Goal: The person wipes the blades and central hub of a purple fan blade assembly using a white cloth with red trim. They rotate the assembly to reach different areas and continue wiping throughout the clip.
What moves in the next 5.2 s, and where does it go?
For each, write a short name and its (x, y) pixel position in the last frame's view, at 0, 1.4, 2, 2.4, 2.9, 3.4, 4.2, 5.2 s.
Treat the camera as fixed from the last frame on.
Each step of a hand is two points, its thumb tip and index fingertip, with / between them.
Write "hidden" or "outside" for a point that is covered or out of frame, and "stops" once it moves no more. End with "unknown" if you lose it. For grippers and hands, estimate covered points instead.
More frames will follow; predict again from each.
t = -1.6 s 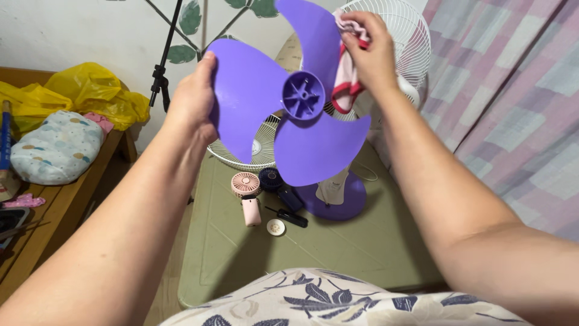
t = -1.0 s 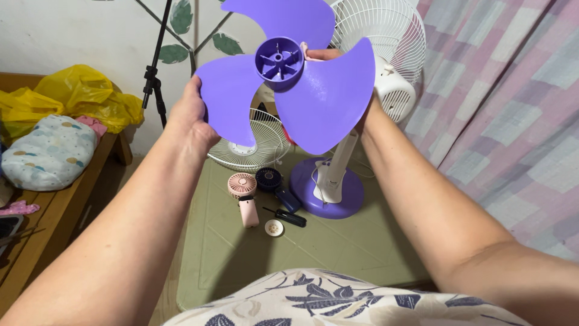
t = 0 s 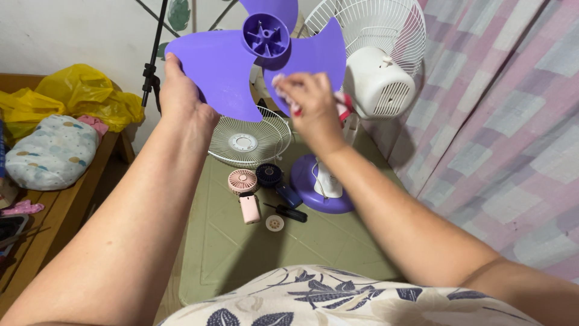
purple fan blade assembly: (265, 41) (249, 46) (276, 72) (267, 66) (269, 82) (278, 75) (280, 57) (310, 74)
white cloth with red trim: (312, 98) (314, 119) (298, 89) (281, 105) (276, 82) (252, 142) (251, 120) (273, 91)
left hand: (168, 52)/(196, 47) (145, 51)/(175, 49) (202, 24)/(218, 65) (219, 23)/(229, 66) (229, 35)/(242, 79) (191, 38)/(226, 56) (195, 13)/(224, 46) (254, 20)/(270, 50)
right hand: (289, 99)/(276, 82) (312, 97)/(305, 80) (302, 48)/(300, 29) (268, 77)/(265, 60) (264, 31)/(263, 12) (243, 125)/(231, 98) (244, 99)/(234, 67) (268, 70)/(268, 36)

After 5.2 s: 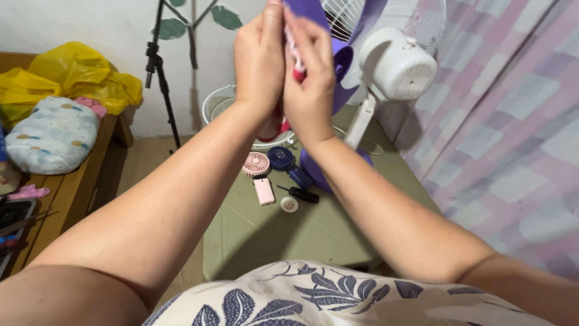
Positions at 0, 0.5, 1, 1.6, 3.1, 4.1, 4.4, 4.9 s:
purple fan blade assembly: (329, 60) (328, 73) (288, 42) (281, 23) (281, 65) (283, 87) (278, 71) (263, 48)
white cloth with red trim: (291, 77) (300, 54) (284, 44) (281, 37) (275, 48) (263, 94) (258, 135) (293, 129)
left hand: (275, 0)/(288, 33) (283, 26)/(293, 47) outside/(266, 6) outside outside/(266, 23) (231, 30)/(248, 57) (193, 40)/(220, 52) (174, 57)/(198, 53)
right hand: (287, 55)/(289, 17) (298, 34)/(303, 12) outside outside (278, 7)/outside (265, 66)/(250, 32) (267, 118)/(237, 85) (306, 116)/(291, 91)

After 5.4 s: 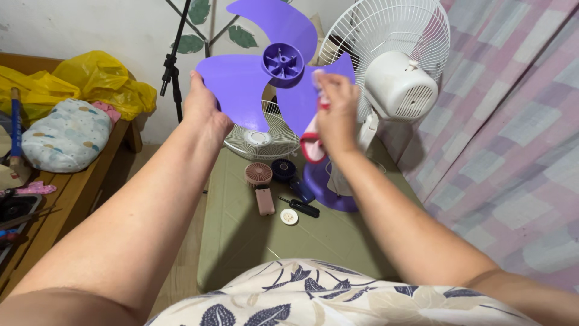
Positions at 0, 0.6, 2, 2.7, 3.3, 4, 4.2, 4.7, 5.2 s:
purple fan blade assembly: (282, 65) (297, 67) (299, 73) (297, 64) (287, 79) (290, 83) (292, 82) (295, 71) (299, 77)
white cloth with red trim: (315, 127) (323, 103) (318, 101) (308, 94) (304, 99) (309, 101) (315, 102) (309, 98) (328, 93)
left hand: (193, 72)/(219, 66) (201, 42)/(234, 50) (221, 40)/(249, 49) (227, 21)/(254, 44) (228, 26)/(246, 55) (228, 26)/(252, 53) (229, 28)/(252, 55) (231, 25)/(257, 47) (236, 25)/(254, 59)
right hand: (326, 105)/(317, 77) (310, 63)/(309, 50) (307, 62)/(315, 51) (310, 53)/(323, 45) (299, 73)/(304, 66) (307, 84)/(302, 75) (311, 81)/(306, 73) (306, 57)/(311, 59) (314, 73)/(322, 60)

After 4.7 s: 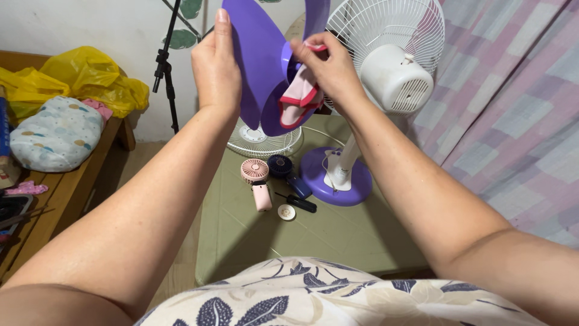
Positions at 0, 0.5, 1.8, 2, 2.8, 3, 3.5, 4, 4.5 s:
white cloth with red trim: (301, 91) (321, 85) (315, 97) (307, 92) (301, 99) (307, 89) (295, 90) (304, 87) (300, 87)
left hand: (219, 14)/(247, 37) (224, 14)/(244, 50) (226, 12)/(244, 52) (234, 16)/(240, 59) (237, 21)/(238, 65) (240, 24)/(241, 65) (214, 5)/(233, 48) (236, 9)/(238, 56) (236, 14)/(243, 61)
right hand: (298, 48)/(303, 51) (306, 65)/(314, 51) (306, 61)/(312, 54) (306, 54)/(309, 55) (303, 65)/(305, 64) (305, 61)/(303, 65) (288, 80)/(295, 48) (300, 72)/(303, 58) (303, 62)/(300, 76)

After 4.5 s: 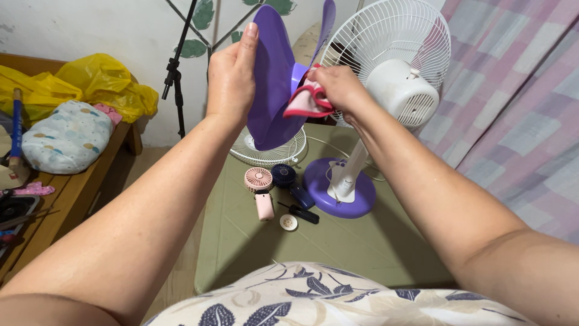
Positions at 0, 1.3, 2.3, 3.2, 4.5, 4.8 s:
purple fan blade assembly: (295, 82) (300, 82) (303, 73) (296, 73) (298, 64) (290, 70)
white cloth with red trim: (308, 98) (328, 87) (334, 86) (393, 44) (311, 86) (305, 86)
left hand: (250, 27)/(255, 71) (232, 28)/(251, 64) (206, 41)/(236, 49) (205, 64)/(230, 63) (235, 19)/(260, 48) (226, 8)/(241, 51)
right hand: (313, 73)/(309, 87) (327, 66)/(318, 80) (339, 57)/(337, 58) (389, 27)/(357, 33) (303, 68)/(309, 59) (298, 80)/(301, 66)

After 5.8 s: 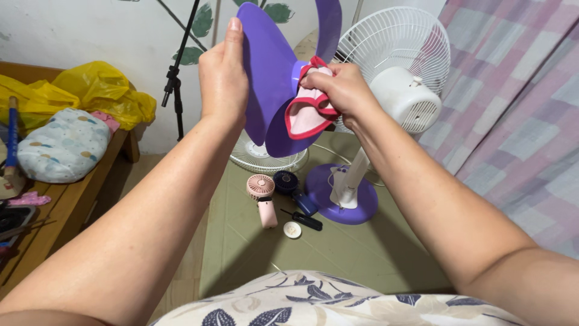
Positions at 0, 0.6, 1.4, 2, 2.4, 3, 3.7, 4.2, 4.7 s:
purple fan blade assembly: (296, 79) (295, 79) (293, 68) (300, 57) (298, 54) (302, 64) (297, 72) (290, 60) (284, 46)
white cloth with red trim: (309, 104) (306, 103) (317, 100) (307, 101) (298, 97) (306, 105) (297, 107) (293, 95) (291, 82)
left hand: (232, 21)/(252, 61) (225, 35)/(252, 60) (196, 41)/(229, 51) (213, 15)/(246, 43) (221, 15)/(252, 35) (236, 22)/(261, 54) (227, 28)/(253, 59) (213, 21)/(239, 53) (183, 17)/(223, 42)
right hand: (305, 84)/(305, 81) (301, 85)/(302, 84) (317, 88)/(323, 70) (303, 82)/(311, 68) (307, 61)/(298, 76) (308, 74)/(318, 66) (300, 93)/(309, 82) (294, 87)/(302, 67) (303, 65)/(299, 53)

